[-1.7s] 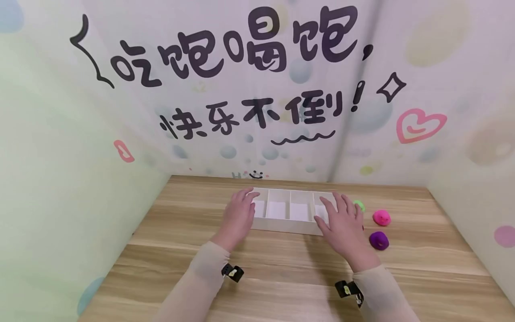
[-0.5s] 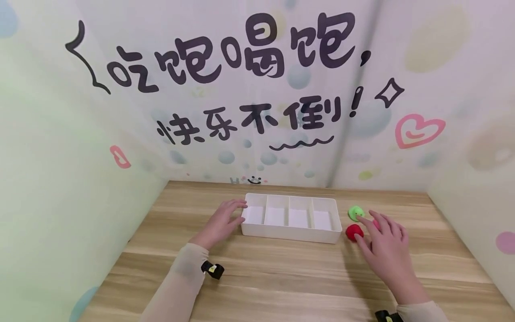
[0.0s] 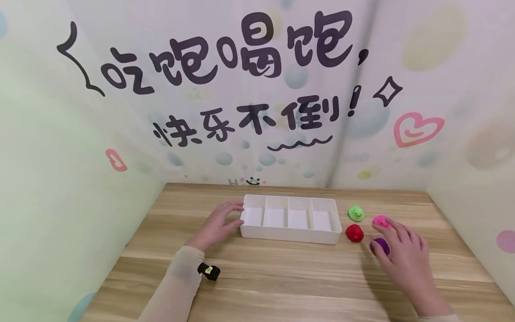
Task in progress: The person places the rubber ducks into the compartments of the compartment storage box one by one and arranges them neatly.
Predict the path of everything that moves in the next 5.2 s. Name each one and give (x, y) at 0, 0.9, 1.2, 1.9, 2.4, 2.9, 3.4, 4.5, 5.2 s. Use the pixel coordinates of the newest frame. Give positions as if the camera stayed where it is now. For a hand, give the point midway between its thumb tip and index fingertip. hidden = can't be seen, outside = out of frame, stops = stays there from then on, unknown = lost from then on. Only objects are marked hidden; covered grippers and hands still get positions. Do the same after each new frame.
purple rubber duck: (381, 247) (381, 247) (381, 247) (378, 246) (379, 246) (365, 233) (345, 220) (297, 209) (271, 208)
right hand: (372, 234) (386, 243) (385, 243) (380, 247) (379, 245) (367, 233) (347, 221) (296, 209) (269, 208)

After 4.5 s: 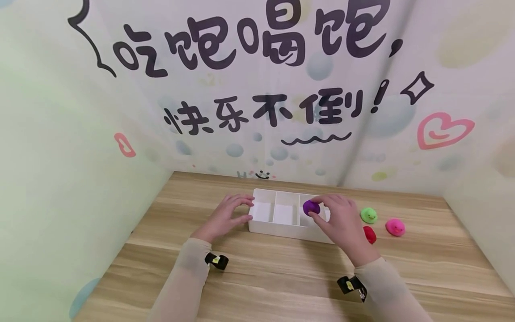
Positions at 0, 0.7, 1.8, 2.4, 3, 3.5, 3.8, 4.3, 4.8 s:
purple rubber duck: (311, 208) (284, 205) (266, 205) (264, 211) stops
right hand: (309, 208) (281, 205) (262, 206) (262, 210) (262, 213) (261, 208) (270, 204) (293, 204) (310, 210)

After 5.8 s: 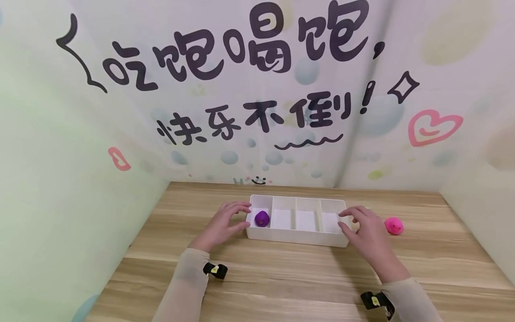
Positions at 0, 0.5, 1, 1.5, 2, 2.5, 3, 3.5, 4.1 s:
red rubber duck: (364, 236) (364, 236) (364, 236) (366, 235) (364, 235) (370, 226) (355, 211) (325, 208) (293, 208)
right hand: (338, 220) (354, 223) (368, 232) (366, 237) (366, 239) (368, 226) (352, 211) (322, 207) (291, 209)

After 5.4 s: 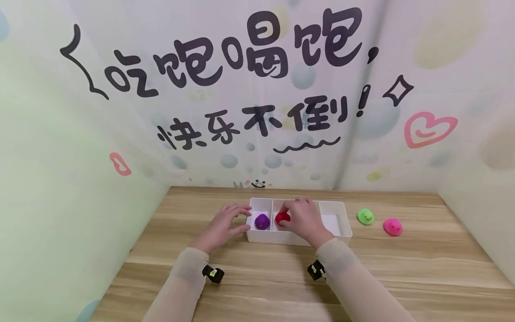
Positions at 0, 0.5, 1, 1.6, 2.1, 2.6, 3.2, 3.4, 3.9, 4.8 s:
right hand: (280, 219) (281, 222) (285, 215) (318, 210) (347, 210) (374, 216) (388, 222) stops

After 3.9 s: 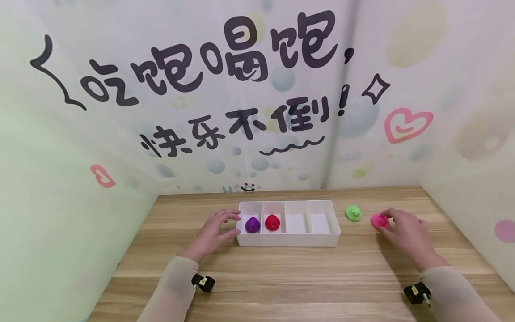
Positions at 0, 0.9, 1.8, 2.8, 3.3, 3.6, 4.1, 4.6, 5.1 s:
pink rubber duck: (380, 222) (378, 219) (356, 204) (313, 205) (300, 211) (297, 215) (296, 223) stops
right hand: (377, 222) (377, 219) (355, 205) (313, 206) (299, 211) (295, 215) (294, 223) stops

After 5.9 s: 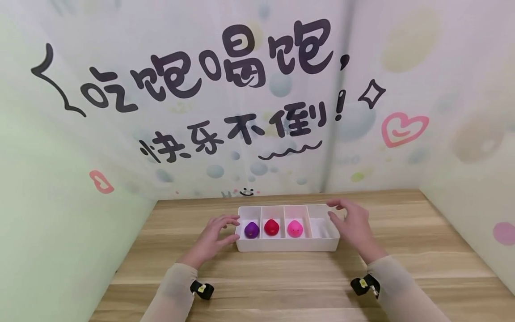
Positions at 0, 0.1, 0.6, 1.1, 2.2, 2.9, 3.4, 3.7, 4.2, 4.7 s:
green rubber duck: (351, 216) (351, 216) (351, 216) (352, 216) (352, 214) (331, 202) (325, 204) (321, 207) (319, 216) (318, 221)
right hand: (327, 207) (333, 207) (348, 213) (351, 215) (350, 212) (331, 202) (325, 204) (321, 207) (318, 217) (317, 220)

